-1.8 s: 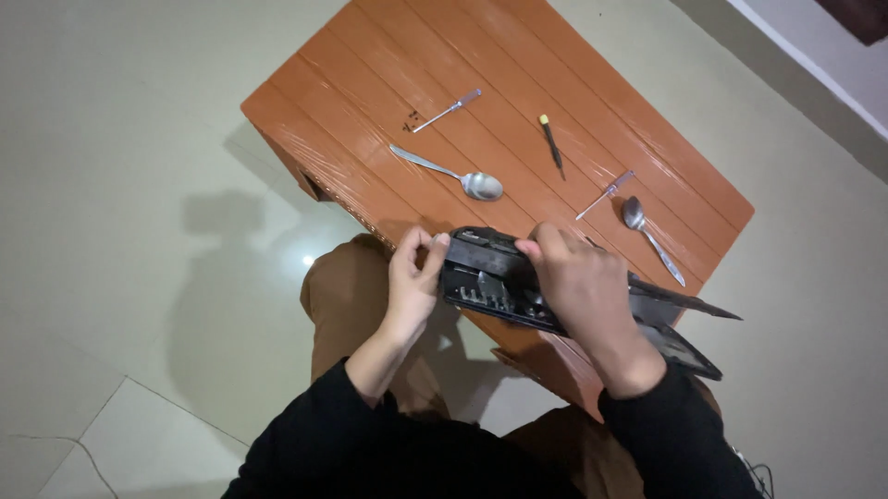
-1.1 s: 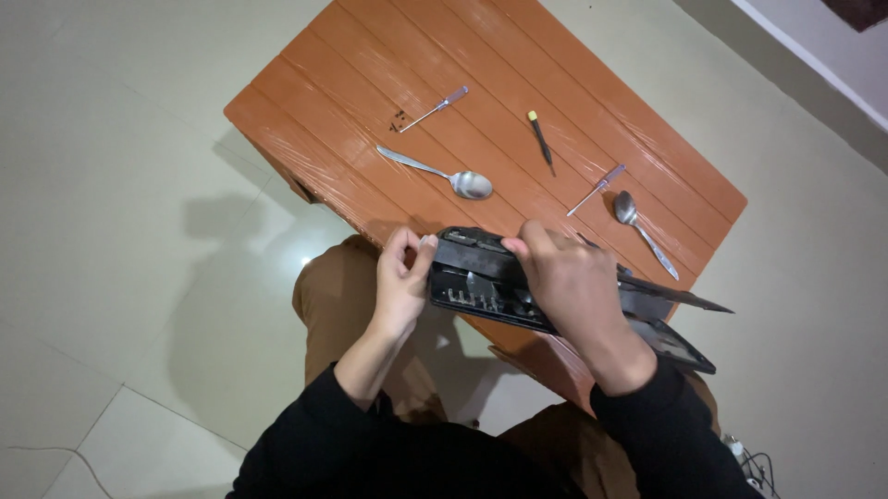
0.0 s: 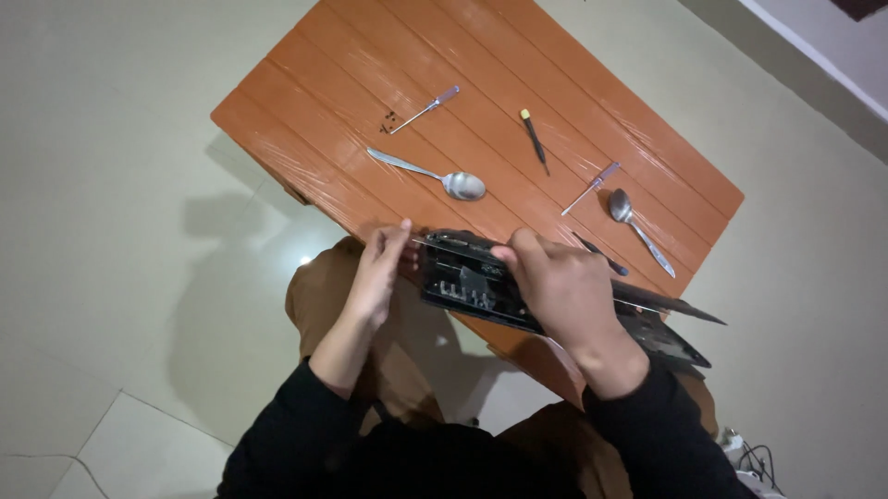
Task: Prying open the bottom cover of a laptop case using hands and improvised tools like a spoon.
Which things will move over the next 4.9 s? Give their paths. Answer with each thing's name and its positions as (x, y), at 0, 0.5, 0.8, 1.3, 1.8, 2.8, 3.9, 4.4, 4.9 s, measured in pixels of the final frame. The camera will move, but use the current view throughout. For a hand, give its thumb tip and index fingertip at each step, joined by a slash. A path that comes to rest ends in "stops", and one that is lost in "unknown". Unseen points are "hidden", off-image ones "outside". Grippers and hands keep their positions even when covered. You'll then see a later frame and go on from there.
black laptop: (538, 295) (541, 289) (541, 291) (541, 277) (532, 276) (518, 300) (531, 282) (533, 281) (534, 288)
steel ruler: (479, 255) (485, 264) (481, 264) (479, 268) (477, 263) (447, 270) (463, 252) stops
left hand: (409, 223)/(409, 237) (413, 242)/(414, 259) (413, 241)/(416, 260) (414, 246)/(417, 261) (412, 243)/(415, 262) (399, 246)/(409, 256) (414, 236)/(411, 250) (415, 239)/(414, 250) (412, 245)/(410, 259)
right hand: (500, 253)/(525, 257) (496, 236)/(520, 245) (499, 239)/(521, 248) (498, 227)/(516, 233) (495, 225)/(513, 231) (484, 252)/(490, 246) (476, 224)/(495, 229) (476, 223)/(502, 232) (475, 232)/(503, 241)

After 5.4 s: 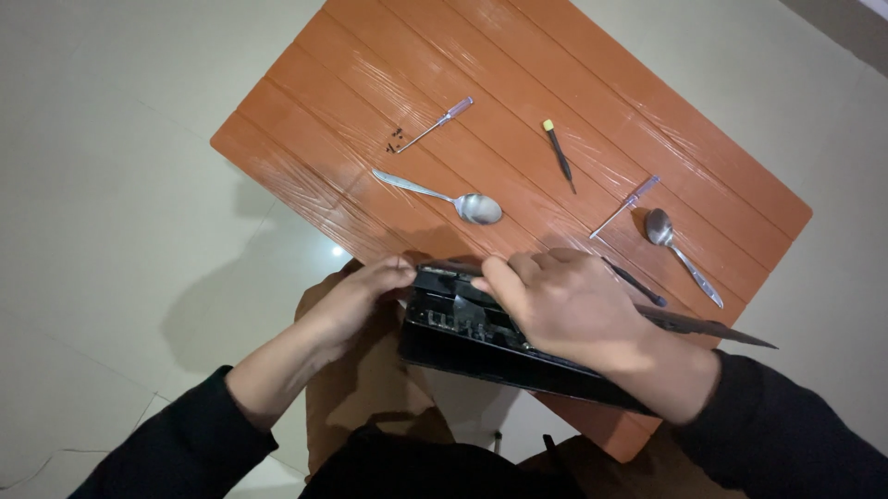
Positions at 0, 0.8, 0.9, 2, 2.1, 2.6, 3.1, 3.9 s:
black laptop: (548, 337) (552, 337) (556, 338) (555, 354) (554, 356) (554, 359) (551, 357) (557, 365)
steel ruler: (465, 288) (475, 286) (476, 285) (478, 327) stops
left hand: (415, 268)/(418, 282) (427, 269)/(430, 275) (429, 270)/(432, 279) (432, 326)/(431, 330) (431, 326)/(430, 330) (430, 328)/(428, 329) (432, 323)/(430, 325) (428, 328)/(423, 332)
right hand: (483, 277)/(510, 282) (490, 269)/(519, 276) (493, 271)/(521, 277) (500, 312)/(527, 314) (501, 312)/(528, 315) (499, 309)/(529, 316) (498, 301)/(518, 296) (491, 315)/(520, 303)

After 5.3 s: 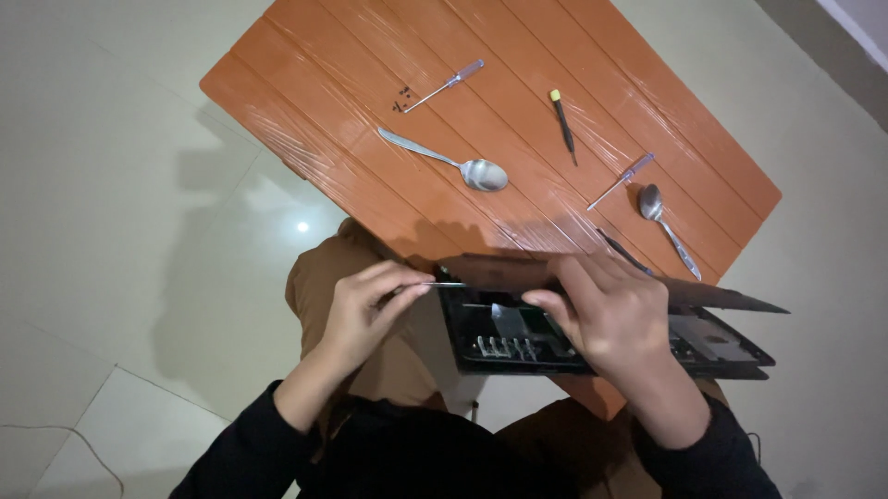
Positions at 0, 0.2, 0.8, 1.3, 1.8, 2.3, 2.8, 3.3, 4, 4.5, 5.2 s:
black laptop: (583, 319) (585, 318) (612, 343) (609, 392) (616, 382) (615, 387) (629, 390) (626, 379) (609, 385) (641, 397) (641, 397)
steel ruler: (479, 286) (488, 292) (481, 306) (455, 311) (431, 316) (407, 321) (318, 326) (377, 306) (350, 308) (269, 269) (506, 234)
left hand: (426, 291)/(433, 286) (446, 296)/(449, 294) (448, 357)/(461, 309) (439, 373)/(437, 332) (399, 336)/(407, 334) (376, 336)/(380, 332) (151, 333)/(173, 319) (211, 307)/(204, 312) (149, 340)/(136, 337) outside (572, 484)/(556, 427)
right hand: (531, 293)/(555, 278) (533, 291)/(556, 275) (520, 305)/(562, 289) (514, 339)/(552, 321) (514, 355)/(553, 337) (517, 355)/(555, 329) (523, 344)/(564, 320) (531, 328)/(572, 313) (585, 324)/(598, 321) (584, 349)/(661, 226) (708, 260)/(701, 257)

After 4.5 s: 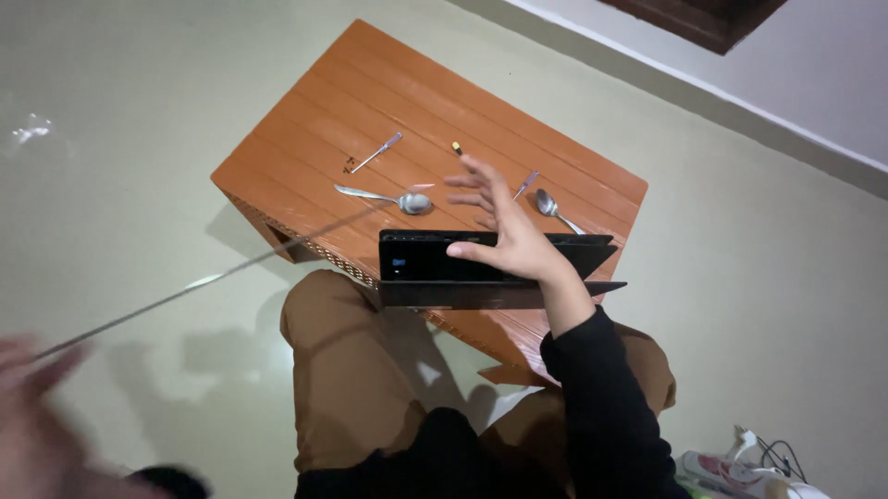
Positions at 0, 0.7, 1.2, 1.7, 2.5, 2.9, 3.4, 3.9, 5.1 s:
steel ruler: (243, 266) (393, 201) (432, 121) (552, 288) (605, 344) (631, 350) (666, 357) (635, 328) hidden
left hand: (18, 366)/(36, 370) (442, 319)/(416, 276) (505, 305)/(489, 262) (482, 299)/(471, 282) (467, 301)/(472, 298) (463, 305)/(465, 307) (460, 309)/(462, 316) (469, 304)/(472, 306) (472, 300)/(475, 303)
right hand: (449, 250)/(464, 159) (525, 187)/(525, 188) (601, 178)/(599, 188) (679, 303)/(670, 298) (744, 334)/(739, 329) unknown

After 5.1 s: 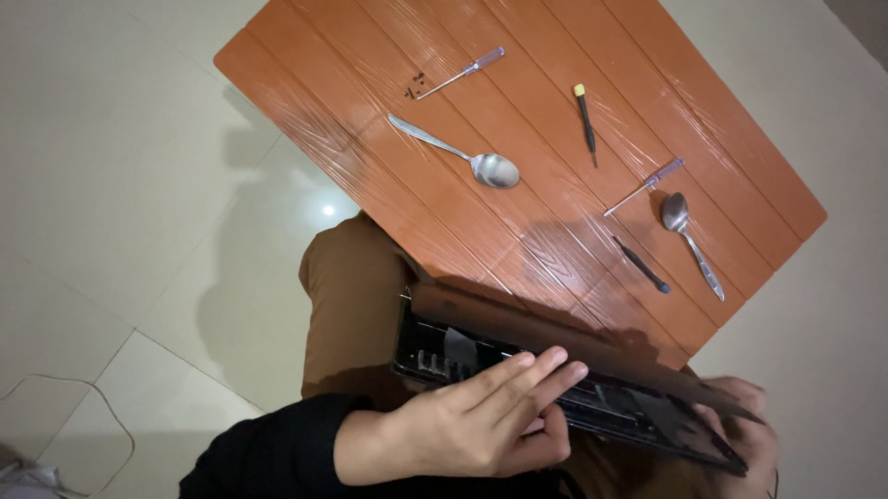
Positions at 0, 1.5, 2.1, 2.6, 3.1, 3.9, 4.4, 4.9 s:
black laptop: (569, 371) (580, 376) (566, 375) (561, 377) (561, 379) (541, 373) (559, 367) (537, 378)
steel ruler: hidden hidden hidden (572, 380) (586, 383) (567, 355) (541, 344) hidden
left hand: (540, 399)/(544, 408) (547, 413)/(538, 423) (536, 418)/(531, 426) (532, 405)/(533, 413) (533, 407)/(534, 415) (545, 401)/(546, 399) (394, 296)/(399, 279) (398, 307)/(404, 312)
right hand: (699, 405)/(707, 392) (699, 413)/(696, 399) (699, 426)/(691, 400) (703, 413)/(686, 395) (702, 401)/(685, 395) (692, 386)/(674, 373) (694, 393)/(677, 385) (661, 428)/(660, 404)

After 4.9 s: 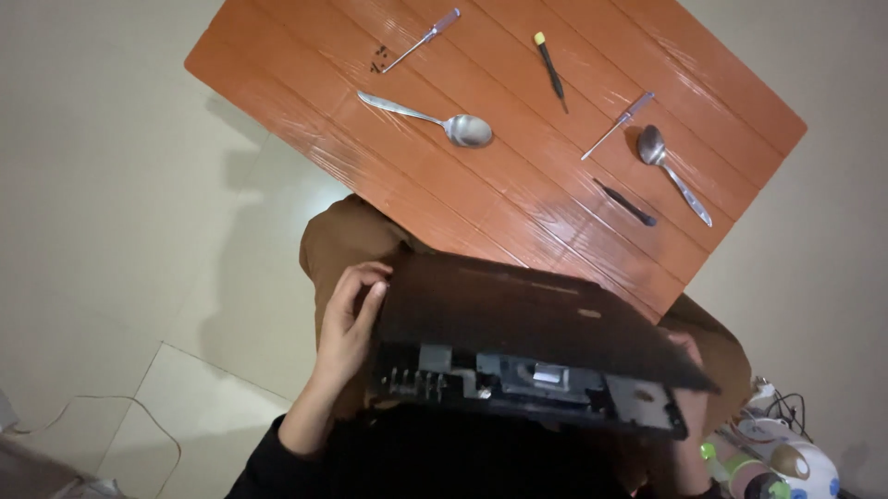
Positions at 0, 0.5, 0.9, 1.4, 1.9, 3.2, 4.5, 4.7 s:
black laptop: (530, 340) (504, 407) (522, 416) (521, 418) (523, 419) (523, 443) stops
left hand: (381, 289)/(388, 293) (373, 369)/(384, 363) (403, 364)/(407, 363) (408, 371)/(409, 375) (408, 377)/(405, 384) (417, 417)/(407, 423) (411, 415)/(415, 411) (405, 411)/(406, 413)
right hand: (658, 371)/(655, 349) (630, 430)/(624, 426) (641, 455)/(634, 450) (651, 441)/(645, 437) (653, 435)/(646, 432) (648, 439)/(639, 437) (614, 488)/(632, 477) (613, 490)/(632, 476)

